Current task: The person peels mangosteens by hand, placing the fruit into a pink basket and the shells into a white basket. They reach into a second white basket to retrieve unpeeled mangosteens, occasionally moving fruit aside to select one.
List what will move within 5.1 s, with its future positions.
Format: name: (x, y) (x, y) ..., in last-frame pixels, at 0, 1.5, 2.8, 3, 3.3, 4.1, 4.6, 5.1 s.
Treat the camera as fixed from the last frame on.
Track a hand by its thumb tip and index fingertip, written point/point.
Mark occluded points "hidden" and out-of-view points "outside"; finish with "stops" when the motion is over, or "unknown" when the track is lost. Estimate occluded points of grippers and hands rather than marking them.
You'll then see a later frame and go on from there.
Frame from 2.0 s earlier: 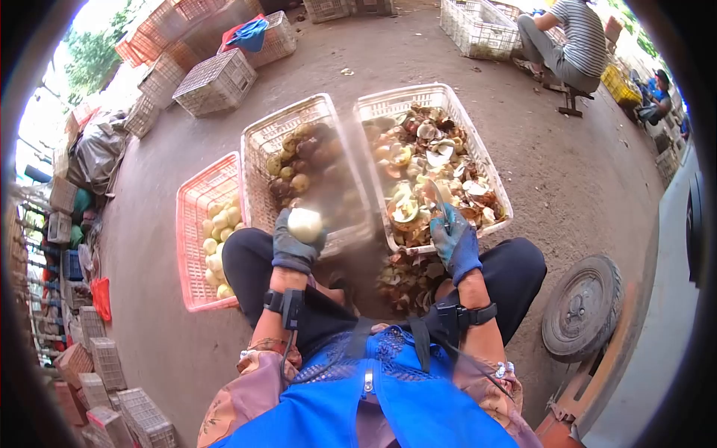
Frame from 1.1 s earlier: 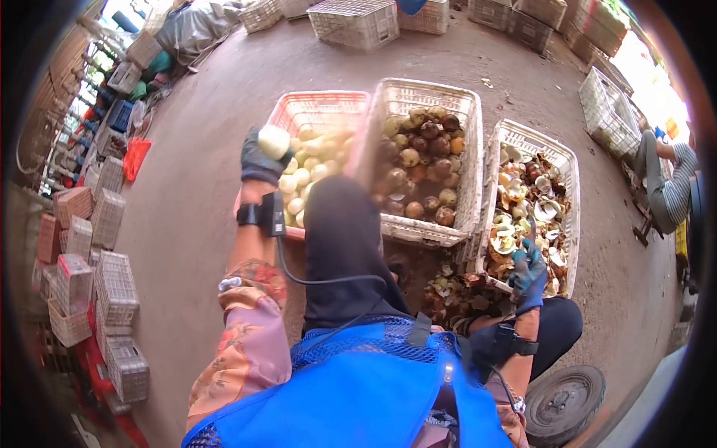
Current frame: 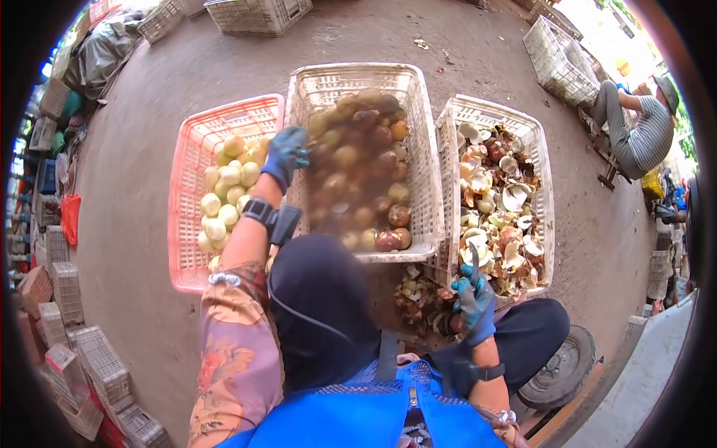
small paring knife: (474, 267) (459, 273) (486, 317) (476, 309) (471, 303) (477, 299) (502, 288) (526, 275)
round onion-like fruit: hidden (332, 162) (466, 293) (471, 296) (470, 295) (474, 292) (477, 288) (491, 286)
left hand: (304, 131)/(306, 131) (332, 165)/(332, 155) (462, 266)/(477, 274) (479, 296)/(481, 285) (466, 269)/(479, 279) (482, 293)/(482, 277) (482, 282)/(482, 272) (486, 303)/(488, 283)
right hand: (462, 281)/(463, 268) (460, 292)/(464, 277) (483, 338)/(489, 322) (470, 329)/(483, 309) (475, 320)/(480, 317) (479, 315)/(484, 305) (473, 306)/(479, 295) (514, 289)/(521, 274)

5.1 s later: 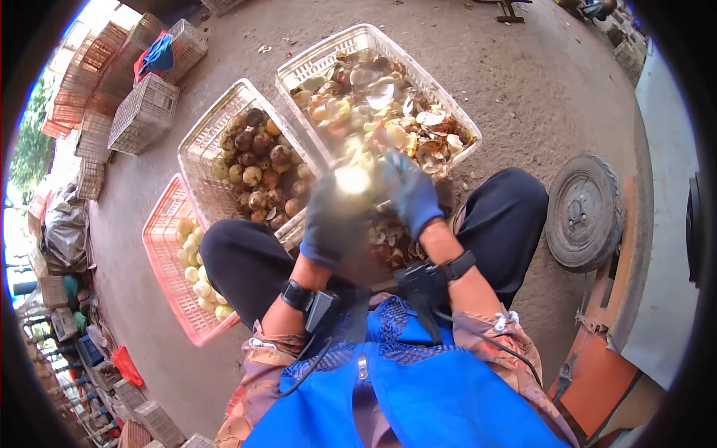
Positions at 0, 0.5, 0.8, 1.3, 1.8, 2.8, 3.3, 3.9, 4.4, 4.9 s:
round onion-like fruit: (352, 183) (366, 173) (349, 177) (353, 192) (345, 191) (347, 182) (354, 187) (343, 179) (345, 183) (347, 184)
left hand: (355, 200)/(352, 182) (359, 201)/(348, 159) (355, 181)/(355, 166) (336, 192)/(352, 180) (356, 200)/(350, 187) (352, 196)/(347, 181) (363, 206)/(361, 191) (352, 211)/(344, 191) (354, 195)/(350, 178) (319, 189)/(335, 179)
right hand: (379, 168)/(385, 149) (373, 189)/(375, 163) (363, 210)/(368, 178) (373, 176)/(371, 164) (370, 196)/(368, 171) (379, 200)/(378, 190) (383, 198)/(387, 186) (374, 209)/(370, 196) (377, 197)/(375, 191) (377, 188)/(380, 180)

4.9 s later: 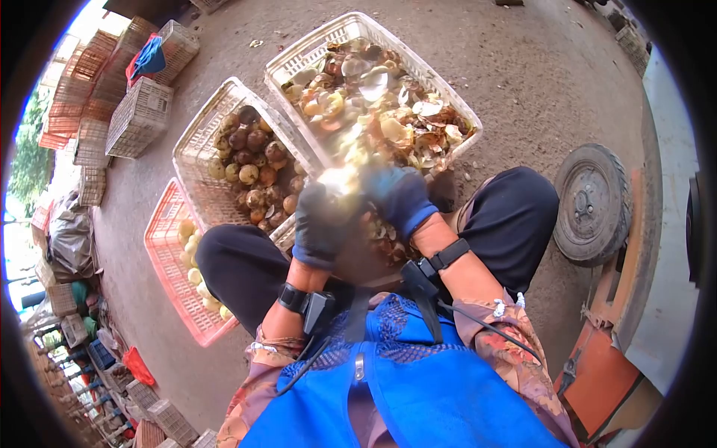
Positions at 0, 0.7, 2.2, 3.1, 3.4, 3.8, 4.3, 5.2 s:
small paring knife: hidden hidden (374, 205) hidden hidden (391, 151) hidden hidden
round onion-like fruit: (339, 184) (335, 183) (336, 183) (344, 190) (347, 183) (341, 169) (351, 165) (350, 183)
left hand: (311, 191)/(327, 179) (363, 209)/(339, 182) (343, 198)/(334, 174) (353, 201)/(335, 169) (354, 200)/(335, 170) (355, 194)/(352, 166) (365, 195)/(352, 165) (341, 189)/(342, 171)
right hand: (371, 187)/(374, 180) (387, 182)/(382, 171) (382, 212)/(380, 214) (374, 201)/(380, 198) (384, 200)/(389, 196) (379, 181)/(377, 180) (371, 186)/(378, 145) (372, 188)/(369, 172)

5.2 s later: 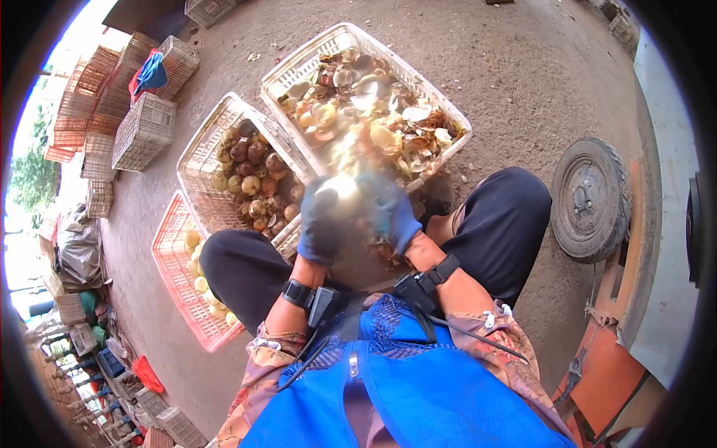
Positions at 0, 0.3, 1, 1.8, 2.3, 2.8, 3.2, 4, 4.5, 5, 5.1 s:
small paring knife: hidden hidden hidden (395, 154) (366, 165) (396, 137) (400, 165) (438, 170) (433, 175) (411, 165) (400, 165)
round onion-like fruit: (339, 190) (336, 182) (343, 189) (335, 193) (329, 189) (277, 193) (180, 297) hidden hidden hidden hidden
brownish round onion-like fruit: hidden hidden hidden hidden hidden hidden hidden hidden (255, 208) (244, 196) (230, 193)
left hand: (330, 196)/(332, 179) (318, 199)/(326, 185) (347, 201)/(338, 182) (344, 211)/(340, 189) (340, 206)/(332, 179) (272, 214)/(277, 194) (172, 295)/(173, 285) (234, 198)/(238, 196) (256, 204)/(248, 199) (247, 200)/(239, 197) (227, 201)/(227, 192)
right hand: (361, 195)/(357, 180) (365, 190)/(360, 181) (356, 200)/(362, 192) (382, 178)/(380, 170) (355, 193)/(353, 196) (376, 158)/(382, 141) (380, 177)/(379, 162) (426, 178)/(425, 174) (420, 188)/(424, 184) (402, 185)/(405, 178) (391, 185)/(392, 176)

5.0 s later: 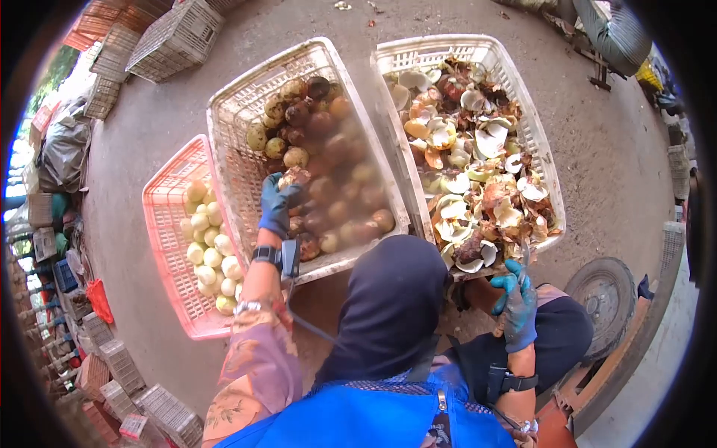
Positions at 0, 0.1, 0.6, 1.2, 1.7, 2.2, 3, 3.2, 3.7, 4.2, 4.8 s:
small paring knife: (523, 260) (520, 260) (468, 280) (565, 230) (529, 270) (486, 309) (493, 285) (491, 285) hidden hidden hidden
brownish round onion-like fruit: (295, 180) (290, 182) (444, 325) (502, 314) (495, 299) (488, 296) (489, 282) (481, 275) (491, 270) (506, 258) (485, 256)
left hand: (298, 187)/(286, 177) (284, 194)/(283, 177) (446, 368)/(434, 267) (495, 329)/(519, 320) (494, 321)/(510, 277) (493, 322)/(493, 279) (484, 309)/(496, 290) (474, 299)/(491, 267) (482, 292)/(499, 263) (501, 291)/(509, 282) (486, 288)/(485, 253)
right hand: (510, 278)/(508, 265) (506, 278)/(503, 262) (466, 338)/(485, 298) (541, 261)/(548, 241) (503, 318)/(513, 297) (497, 317)/(504, 305) (479, 306)/(485, 294) (489, 302)/(497, 289) (489, 284)/(488, 279) (507, 270)/(504, 255) (506, 283)/(508, 272)

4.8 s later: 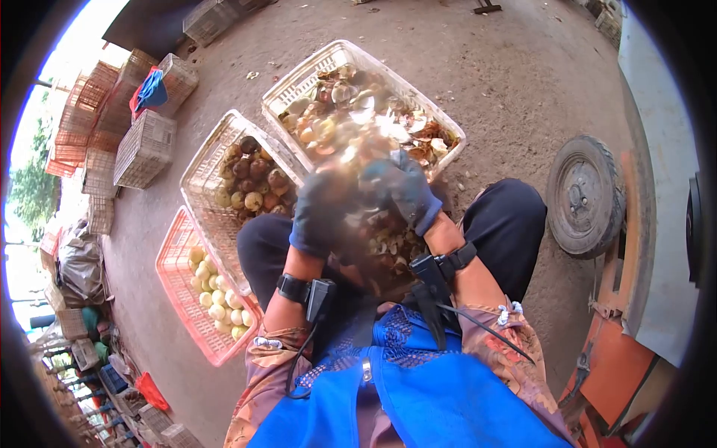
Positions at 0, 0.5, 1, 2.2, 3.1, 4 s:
brownish round onion-like fruit: (338, 179) (332, 183) (335, 180) (336, 177) (348, 176) (353, 186)
left hand: (351, 200)/(346, 180) (312, 176)/(337, 173) (328, 178)/(339, 179) (331, 175)/(331, 195) (351, 172)/(345, 168) (355, 195)/(352, 174)
right hand: (365, 189)/(362, 180) (362, 198)/(366, 193) (362, 208)/(363, 194) (360, 213)/(363, 203) (356, 197)/(357, 199) (379, 156)/(375, 155)

